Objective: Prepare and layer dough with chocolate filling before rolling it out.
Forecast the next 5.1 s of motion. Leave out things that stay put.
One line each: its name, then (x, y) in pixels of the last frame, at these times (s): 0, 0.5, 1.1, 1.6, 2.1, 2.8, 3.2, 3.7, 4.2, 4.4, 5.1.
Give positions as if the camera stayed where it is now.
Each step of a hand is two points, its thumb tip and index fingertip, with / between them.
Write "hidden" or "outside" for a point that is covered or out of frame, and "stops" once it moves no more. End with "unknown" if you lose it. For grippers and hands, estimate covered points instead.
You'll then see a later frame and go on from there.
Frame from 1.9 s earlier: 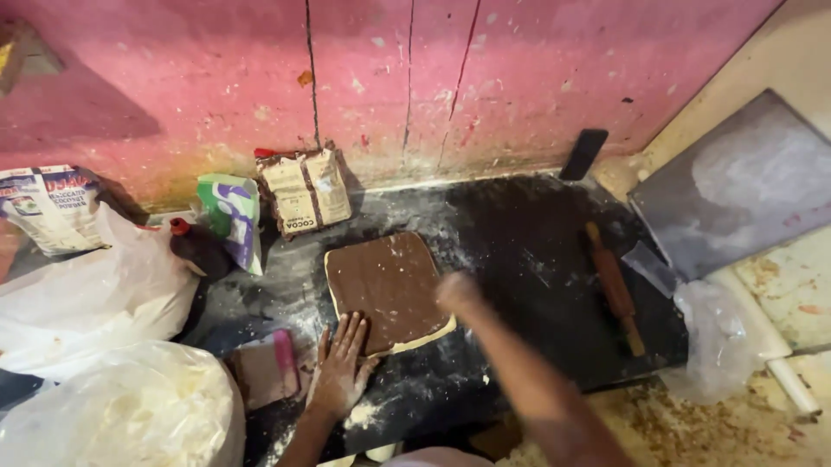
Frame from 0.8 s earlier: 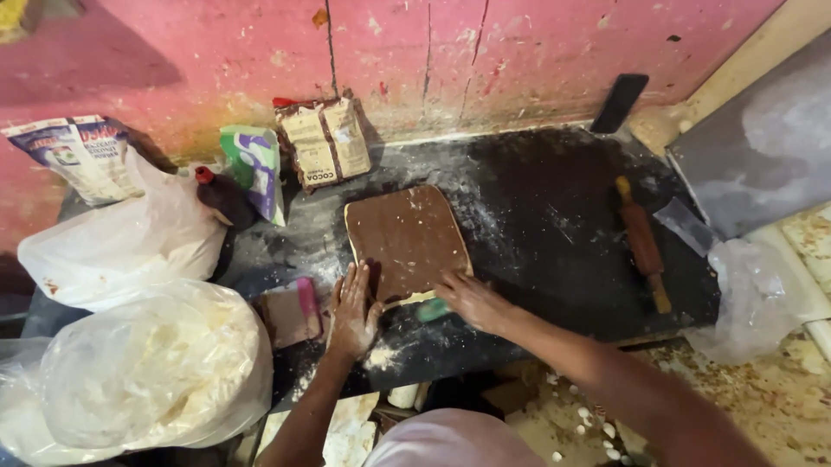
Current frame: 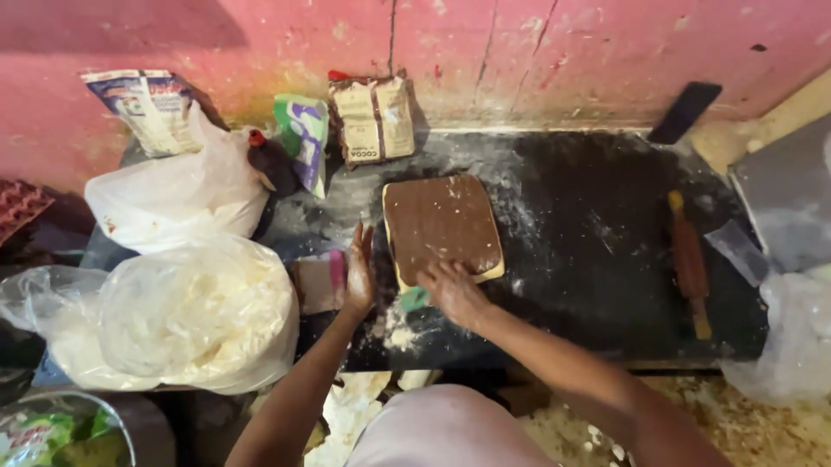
teal plastic dough scraper: (414, 298) (381, 254) (393, 234) (385, 218) (409, 143) (402, 170) (444, 162) (481, 178) (522, 195) (498, 224) (437, 296)
left hand: (354, 247)/(360, 224) (462, 320)/(455, 275) (459, 306)/(451, 259) (459, 306)/(451, 261) (433, 295)/(427, 253) (429, 294)/(425, 253) (426, 296)/(422, 255) (412, 293)/(399, 250) (411, 315)/(390, 266) (405, 308)/(388, 269) (399, 306)/(380, 268)
right hand: (434, 288)/(424, 261) (396, 234)/(383, 241) (397, 235)/(400, 238) (385, 204)/(392, 209) (424, 149)/(415, 148) (426, 171)/(412, 166) (463, 169)/(447, 159) (492, 188)/(495, 193) (502, 215)/(511, 215) (497, 239)/(505, 240) (464, 288)/(451, 271)

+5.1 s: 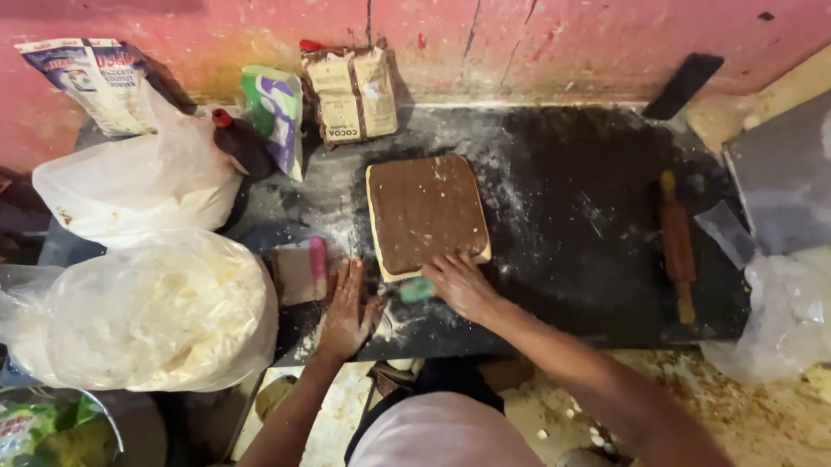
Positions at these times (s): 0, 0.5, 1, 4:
teal plastic dough scraper: (417, 291) (396, 295) (535, 238) (580, 203)
left hand: (378, 301)/(357, 263) (366, 298)/(352, 264) (436, 290)/(422, 244) (379, 286)/(362, 257)
right hand: (446, 280)/(432, 262) (419, 271)/(405, 248) (527, 247)/(535, 248) (524, 274)/(551, 251)

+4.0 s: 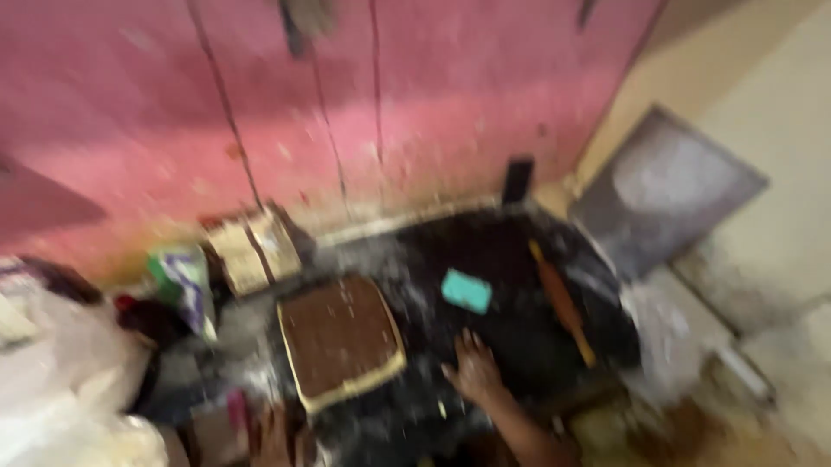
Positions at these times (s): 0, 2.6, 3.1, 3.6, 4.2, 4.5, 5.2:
left hand: (301, 431)/(276, 406) outside outside outside unknown

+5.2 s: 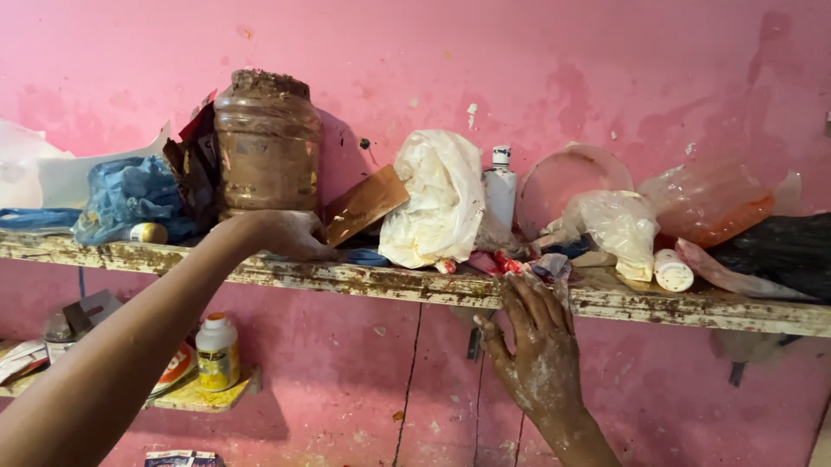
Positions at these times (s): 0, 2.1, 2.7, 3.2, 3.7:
right hand: (484, 321)/(506, 281) outside outside outside outside

